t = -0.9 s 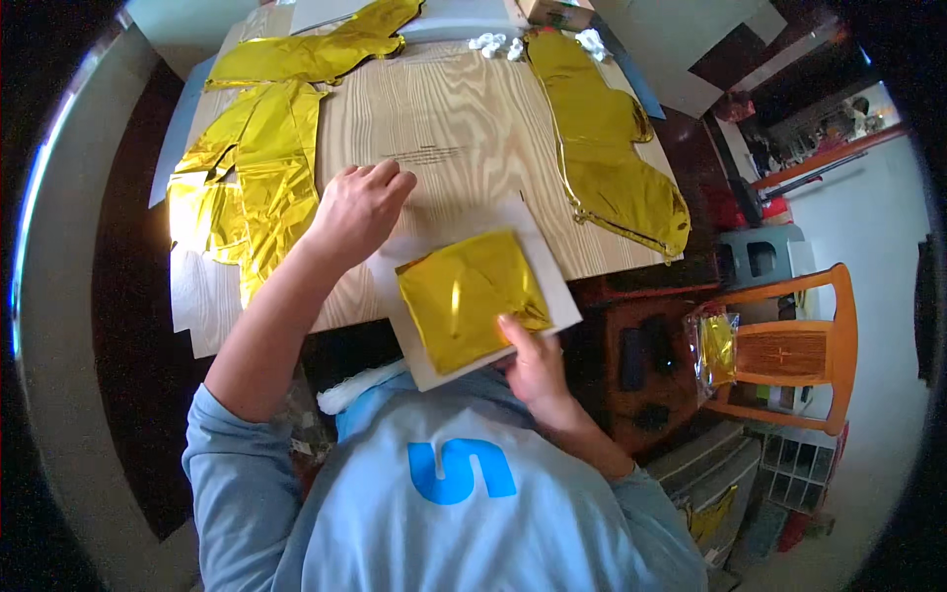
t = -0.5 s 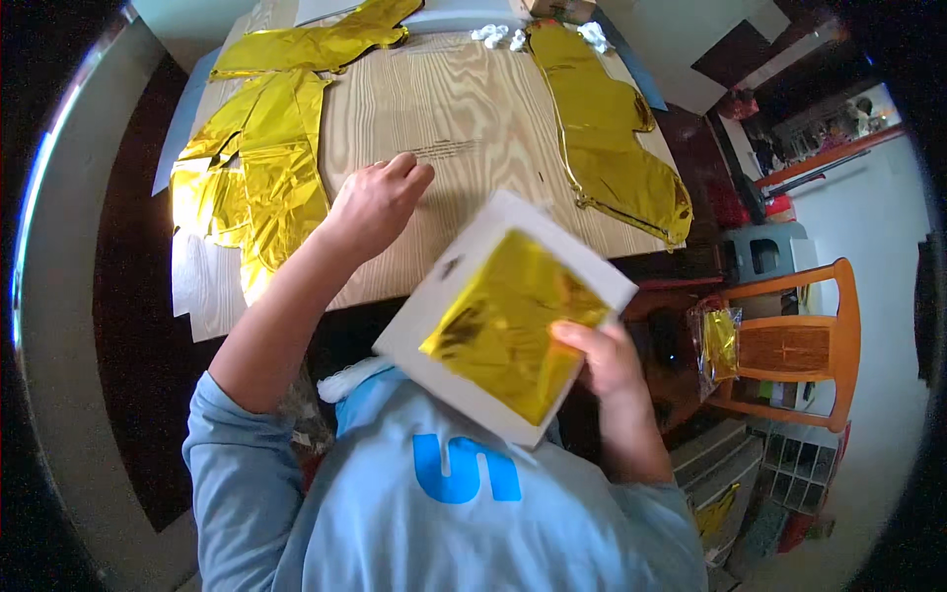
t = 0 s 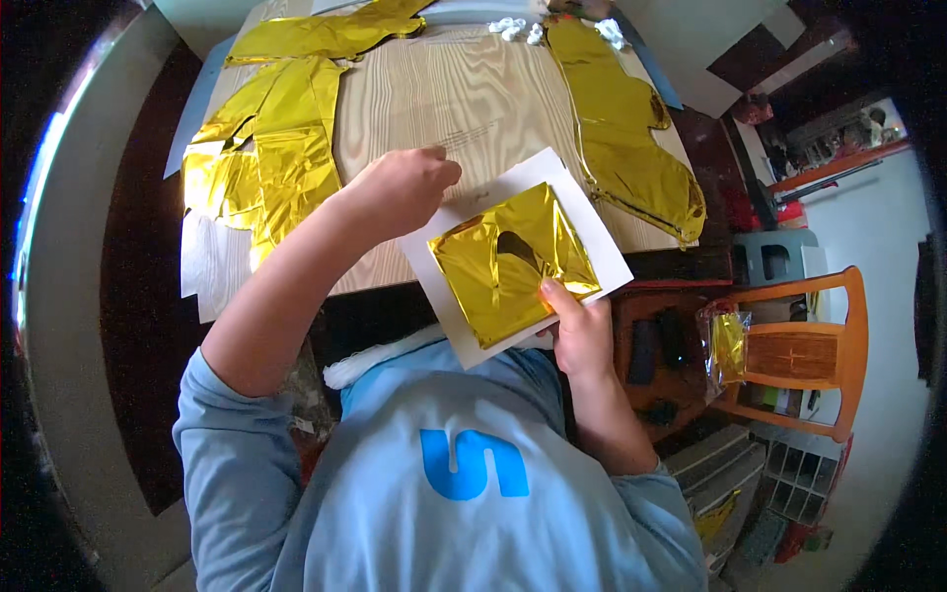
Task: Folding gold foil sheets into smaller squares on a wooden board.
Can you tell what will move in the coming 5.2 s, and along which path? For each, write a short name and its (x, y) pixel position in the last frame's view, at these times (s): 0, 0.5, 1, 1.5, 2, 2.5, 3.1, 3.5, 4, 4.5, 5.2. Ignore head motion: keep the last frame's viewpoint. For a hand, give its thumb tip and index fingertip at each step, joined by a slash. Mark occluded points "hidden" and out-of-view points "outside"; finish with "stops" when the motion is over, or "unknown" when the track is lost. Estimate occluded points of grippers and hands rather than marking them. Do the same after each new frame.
folded gold foil with white backing card: (513, 260) (508, 252) (497, 241) (448, 261) (458, 341) (459, 322) (483, 260) (481, 249) (476, 247) (470, 251) (459, 255)
clear plastic bag with warning text: (465, 178) (471, 179) (478, 177) (440, 210) (455, 303) (458, 306) (480, 239) (478, 229) (471, 229) (465, 234) (452, 238)
left hand: (433, 192)/(440, 186) (444, 204)/(442, 190) (453, 246)/(460, 223) (369, 230)/(382, 213) (390, 290)/(407, 293) (378, 364)/(401, 356) (407, 300)/(391, 281) (463, 282)/(460, 265) (442, 273)/(453, 253) (415, 324)/(388, 277) (453, 308)/(457, 282)
right hand: (548, 282)/(546, 266) (532, 277)/(536, 258) (521, 267)/(520, 254) (512, 297)/(480, 292) (554, 260)/(527, 261) (550, 331)/(524, 338) (574, 274)/(566, 278) (504, 306)/(478, 317) (502, 295)/(483, 307) (517, 300)/(499, 312) (496, 334)/(497, 310)

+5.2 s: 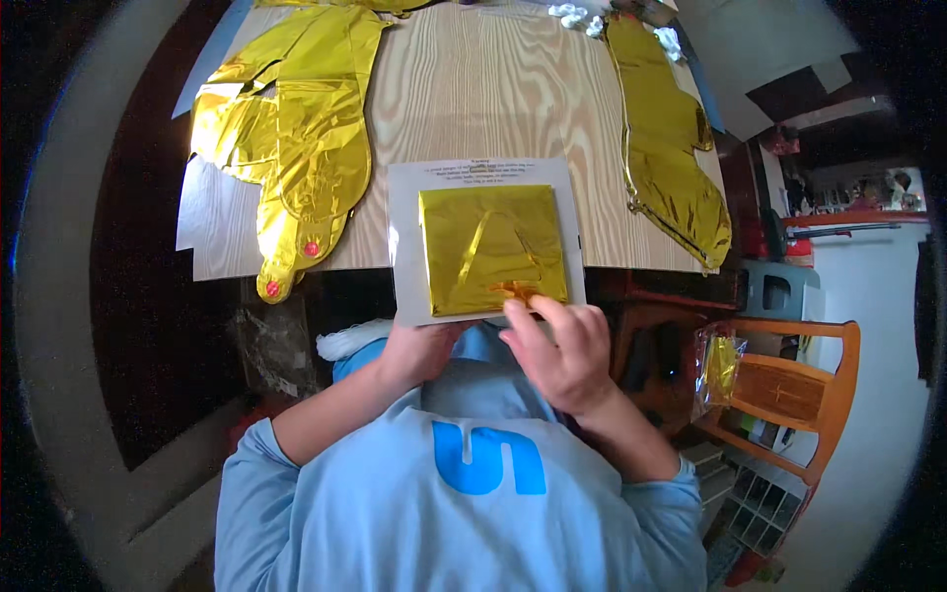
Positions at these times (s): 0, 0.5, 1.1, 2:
folded gold foil with white backing card: (490, 246) (496, 221) (488, 216) (486, 179)
clear plastic bag with warning text: (485, 226) (495, 230) (488, 231) (484, 192)
left hand: (472, 299)/(478, 271) (484, 302)/(496, 294) (438, 369)/(432, 344) (475, 260)/(493, 205)
right hand: (516, 335)/(522, 311) (508, 308)/(507, 277) (522, 292)/(542, 250) (554, 249)/(551, 212)

